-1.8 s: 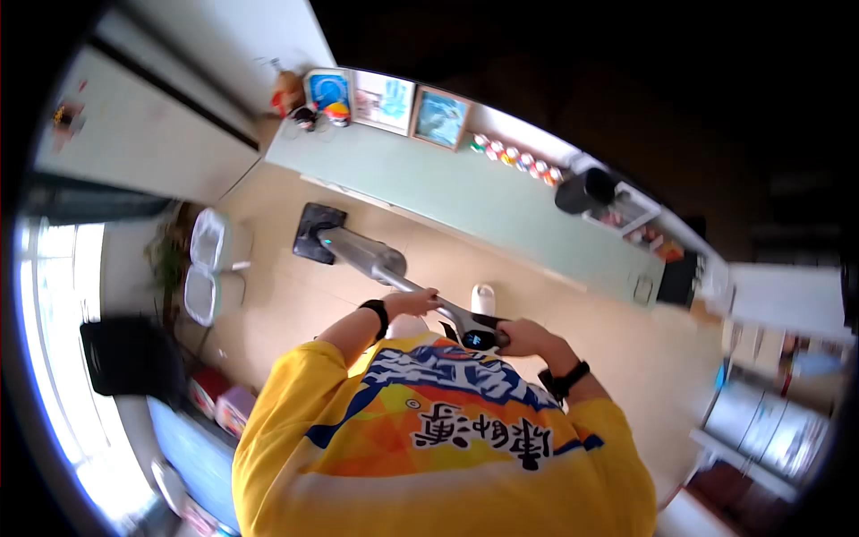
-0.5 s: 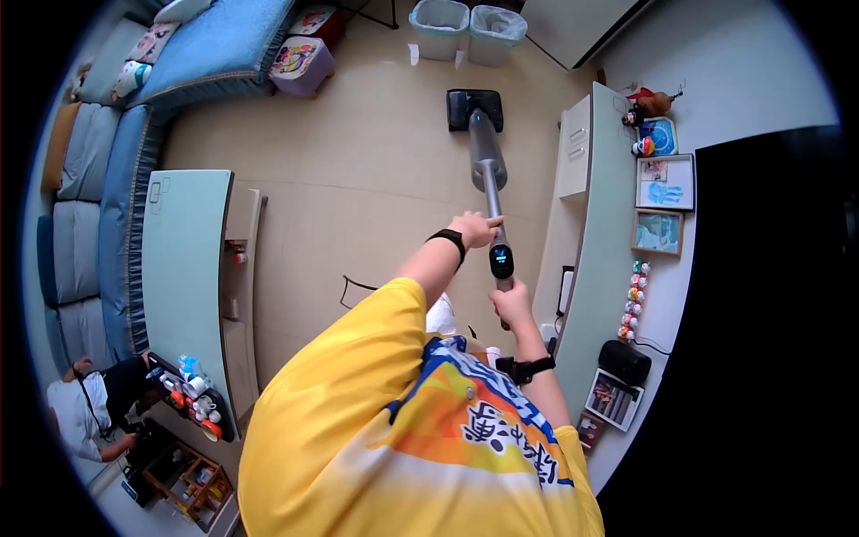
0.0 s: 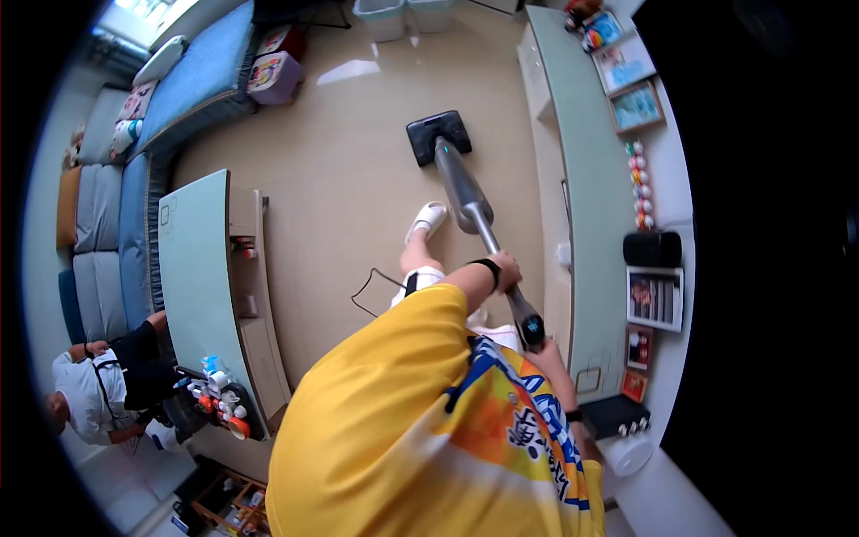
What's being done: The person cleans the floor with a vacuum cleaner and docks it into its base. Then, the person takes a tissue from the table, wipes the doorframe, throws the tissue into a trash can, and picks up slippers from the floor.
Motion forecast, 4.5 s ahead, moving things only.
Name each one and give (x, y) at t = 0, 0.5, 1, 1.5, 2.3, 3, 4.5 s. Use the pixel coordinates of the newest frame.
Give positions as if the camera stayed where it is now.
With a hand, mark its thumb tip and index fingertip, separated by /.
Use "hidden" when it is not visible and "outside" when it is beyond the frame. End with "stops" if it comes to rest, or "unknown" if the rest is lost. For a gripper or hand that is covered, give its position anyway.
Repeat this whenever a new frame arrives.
gray upright vacuum cleaner: (468, 201) (530, 342) (423, 232) (326, 187) (474, 448) (451, 423) (459, 491)
left hand: (497, 293)/(509, 285) (592, 430)/(605, 424) (524, 296)/(537, 286) (361, 244)/(364, 243) (484, 519)/(492, 517) (481, 498)/(491, 497) outside
right hand: (524, 353)/(529, 344) (631, 481)/(640, 475) (567, 352)/(572, 333) (357, 308)/(367, 297) outside outside outside

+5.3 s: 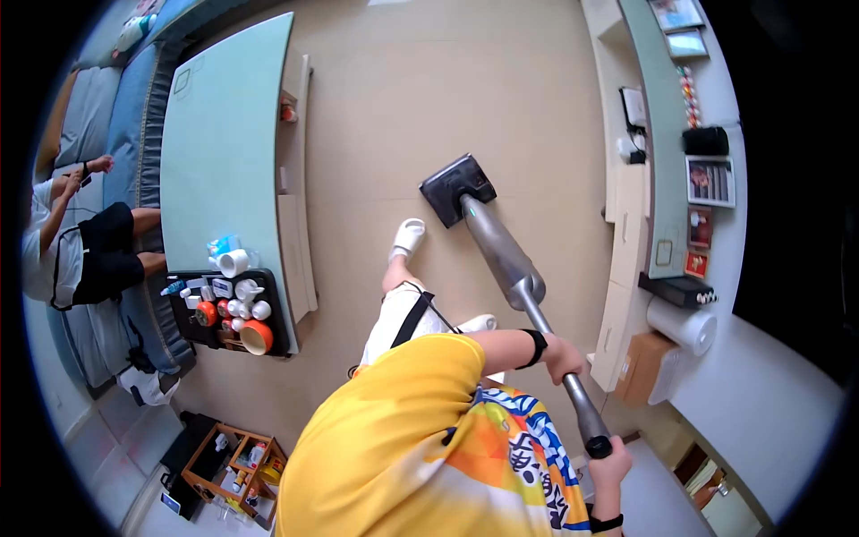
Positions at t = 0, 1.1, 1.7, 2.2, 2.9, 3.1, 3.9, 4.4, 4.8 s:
gray upright vacuum cleaner: (515, 274) (395, 120) (516, 366) (503, 363) (320, 227) (324, 254) (436, 448) (400, 431) (378, 336)
left hand: (555, 382)/(565, 380) (423, 222)/(435, 214) (537, 465)/(546, 463) (554, 458)/(569, 454) (355, 291)/(362, 282) (347, 318)/(355, 311) (446, 512)/(457, 511) (405, 493)/(415, 494) (378, 378)/(387, 377)
right hand: (596, 451)/(605, 448) (439, 275)/(444, 269) (555, 504)/(562, 501) (584, 501)/(590, 501) (367, 356)/(373, 348) (359, 382)/(365, 374) outside outside (355, 442)/(364, 440)

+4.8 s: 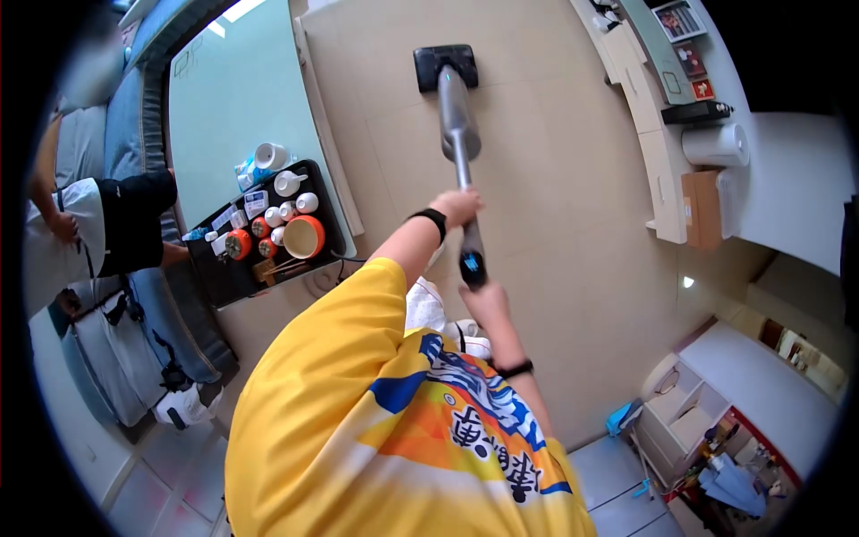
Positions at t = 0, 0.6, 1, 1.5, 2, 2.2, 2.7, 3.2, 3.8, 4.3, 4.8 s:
gray upright vacuum cleaner: (458, 132) (527, 283) (515, 408) (522, 404) (581, 262) (582, 227) (554, 340) (487, 431) (600, 376) (688, 347) (675, 351)
left hand: (465, 213)/(474, 210) (517, 357)/(550, 344) (494, 476)/(501, 477) (502, 478)/(508, 480) (557, 328)/(564, 326) (539, 281)/(555, 272) (509, 415)/(523, 415) (419, 496)/(420, 493) (533, 415)/(548, 419) (600, 364)/(615, 345) (610, 367)/(623, 351)
right hand: (462, 287)/(473, 287) (539, 409)/(547, 405) (492, 532)/(500, 530) outside (561, 410)/(565, 409) (534, 350)/(536, 351) (516, 470)/(520, 468) (422, 533)/(422, 534) (519, 457)/(516, 461) (645, 362)/(638, 368) (620, 394)/(615, 396)

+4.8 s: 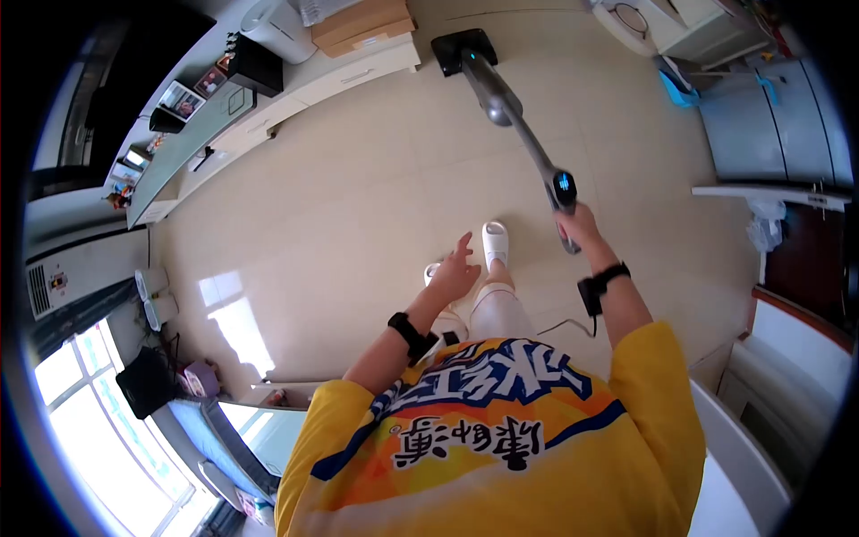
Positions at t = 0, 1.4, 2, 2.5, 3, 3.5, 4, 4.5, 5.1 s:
gray upright vacuum cleaner: (499, 102) (555, 213) (602, 46) (633, 135) (660, 290) (694, 203) (663, 73) (681, 68) (735, 106)
left hand: (477, 267)/(466, 233) (555, 310)/(572, 301) (598, 235)/(594, 202) (629, 274)/(628, 239) (695, 356)/(703, 350) (708, 267)/(718, 258) (695, 155)/(698, 132) (710, 116)/(714, 111) (768, 109)/(762, 98)
right hand: (556, 215)/(560, 219) (551, 389)/(555, 394) (646, 127)/(649, 134) (682, 245)/(685, 256) (712, 399)/(714, 398) (746, 324)/(746, 320) (714, 172)/(715, 175) (752, 156)/(752, 156) (811, 105)/(810, 101)

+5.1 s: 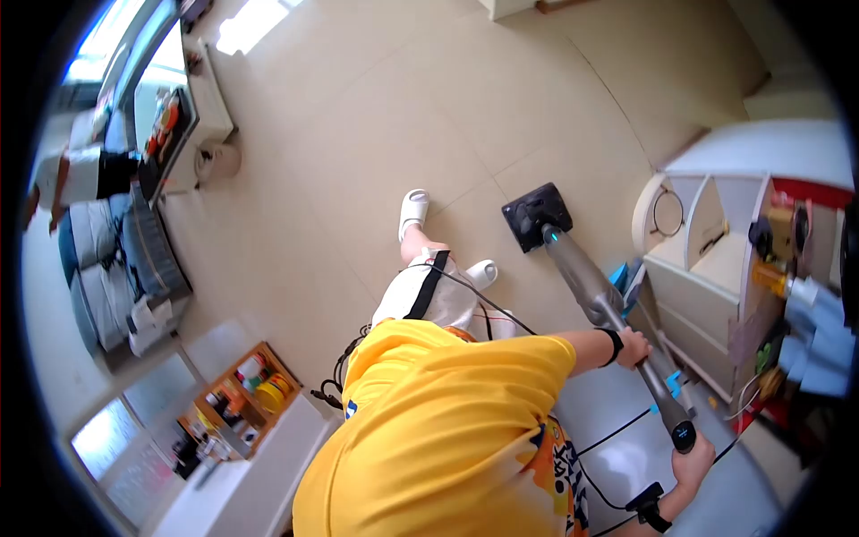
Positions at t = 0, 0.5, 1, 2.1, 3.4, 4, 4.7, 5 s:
gray upright vacuum cleaner: (596, 295) (501, 146) (314, 111) (434, 177) (211, 280) (342, 179) (327, 188) (301, 296)
left hand: (630, 370)/(641, 356) (599, 190)/(602, 178) (391, 119)/(386, 110) (549, 187)/(559, 166) (254, 280)/(252, 273) (426, 125)/(427, 112) (314, 94)/(311, 87) (261, 230)/(257, 224)
right hand: (681, 444)/(688, 441) (715, 210)/(718, 194) (427, 93)/(422, 78) (654, 174)/(661, 171) (254, 283)/(256, 278) (475, 58)/(465, 53) (264, 15)/(252, 17) (192, 193)/(183, 195)

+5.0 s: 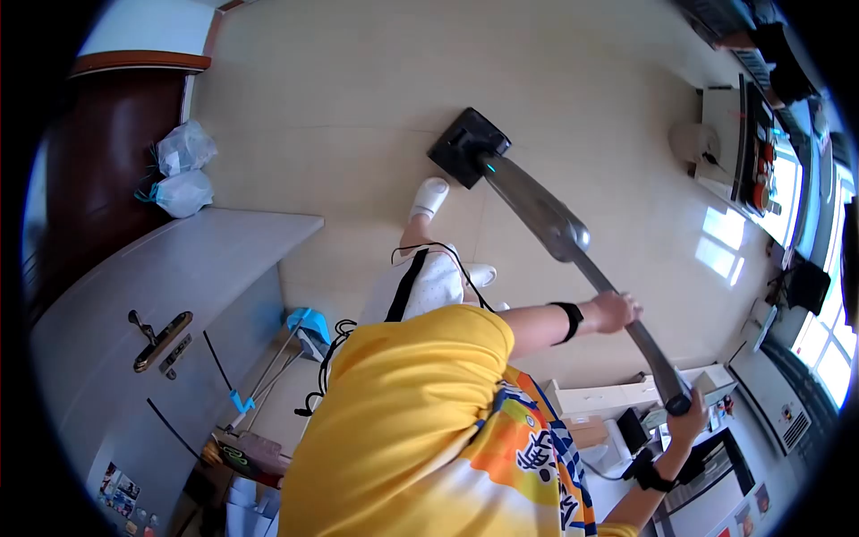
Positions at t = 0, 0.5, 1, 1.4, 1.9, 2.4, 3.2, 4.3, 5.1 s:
gray upright vacuum cleaner: (554, 226) (379, 104) (453, 193) (594, 292) (597, 301) (393, 275) (391, 226) (445, 239) (320, 314)
left hand: (625, 319)/(631, 315) (444, 171)/(449, 159) (516, 246)/(517, 244) (648, 353)/(654, 350) (665, 349)/(675, 336) (501, 297)/(504, 287) (451, 242)/(448, 214) (278, 233)/(248, 216) (375, 272)/(370, 269)
right hand: (676, 400)/(687, 394) (517, 250)/(517, 238) (580, 314)/(578, 303) (692, 411)/(697, 398) (721, 405)/(726, 405) (567, 389)/(574, 379) (588, 270)/(596, 256) (707, 262)/(713, 255) (438, 343)/(428, 327)

